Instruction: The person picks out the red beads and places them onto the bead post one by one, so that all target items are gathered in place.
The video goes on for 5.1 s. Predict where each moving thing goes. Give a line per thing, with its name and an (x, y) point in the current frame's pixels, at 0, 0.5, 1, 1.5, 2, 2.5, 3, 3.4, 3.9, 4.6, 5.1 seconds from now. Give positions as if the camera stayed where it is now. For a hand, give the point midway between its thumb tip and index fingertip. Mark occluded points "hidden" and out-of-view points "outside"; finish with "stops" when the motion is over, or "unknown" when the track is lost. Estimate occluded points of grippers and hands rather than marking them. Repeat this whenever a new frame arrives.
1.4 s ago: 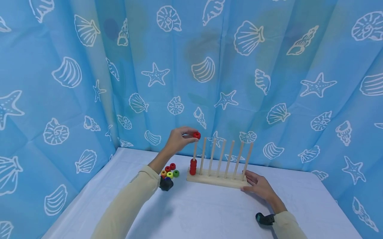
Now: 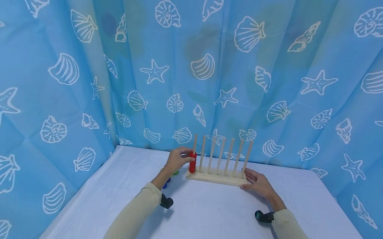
red bead: (161, 177) (161, 177) (161, 177) (161, 177) (161, 177) (160, 177) (160, 176) (160, 176) (160, 176) (160, 167) (170, 154)
left hand: (197, 153) (197, 154) (190, 151) (169, 161) (164, 170) (165, 173) (166, 174) (165, 174) (165, 174) (166, 165) (175, 153)

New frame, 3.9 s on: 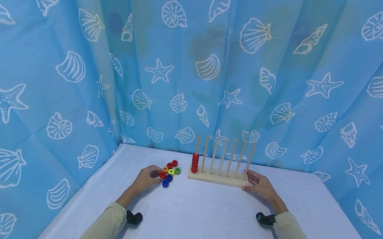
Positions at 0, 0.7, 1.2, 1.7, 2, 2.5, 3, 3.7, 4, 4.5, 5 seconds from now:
red bead: (163, 175) (162, 166) (173, 154) (185, 141) (190, 136) (196, 131) (200, 133) (199, 136) (198, 144) (196, 151) (196, 153)
left hand: (167, 173) (168, 164) (178, 152) (189, 141) (194, 135) (199, 131) (203, 133) (202, 136) (201, 144) (200, 150) (199, 151)

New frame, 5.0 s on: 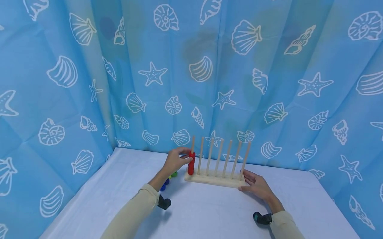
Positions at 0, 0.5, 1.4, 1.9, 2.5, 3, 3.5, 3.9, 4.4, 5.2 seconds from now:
red bead: (166, 168) (166, 168) (166, 168) (165, 166) (165, 166) (165, 164) (168, 160) (170, 156) (175, 148) (184, 134)
left hand: (195, 153) (193, 154) (173, 161) (172, 165) (171, 166) (171, 163) (174, 159) (176, 154) (180, 147) (188, 133)

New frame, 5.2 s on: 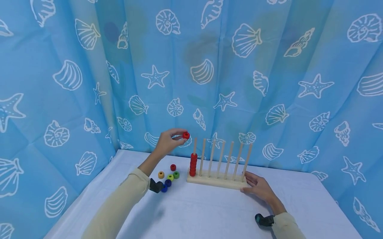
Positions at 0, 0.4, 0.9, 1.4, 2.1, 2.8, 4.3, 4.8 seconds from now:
red bead: (186, 135) (192, 132) (196, 134) (195, 137) (194, 148) (194, 152) stops
left hand: (190, 135) (196, 132) (199, 134) (199, 136) (198, 146) (198, 151) (179, 161) (179, 164)

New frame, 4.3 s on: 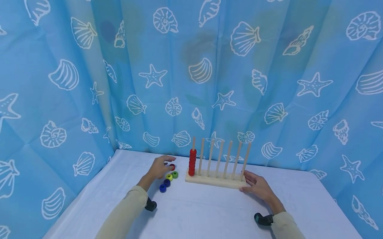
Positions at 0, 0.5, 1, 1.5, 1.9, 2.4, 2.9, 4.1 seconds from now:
red bead: (172, 167) (172, 166) (172, 166) (172, 164) (172, 159) (179, 151) (186, 140) (195, 136)
left hand: (178, 161) (178, 164) (177, 164) (178, 163) (178, 158) (184, 150) (191, 139) (197, 135)

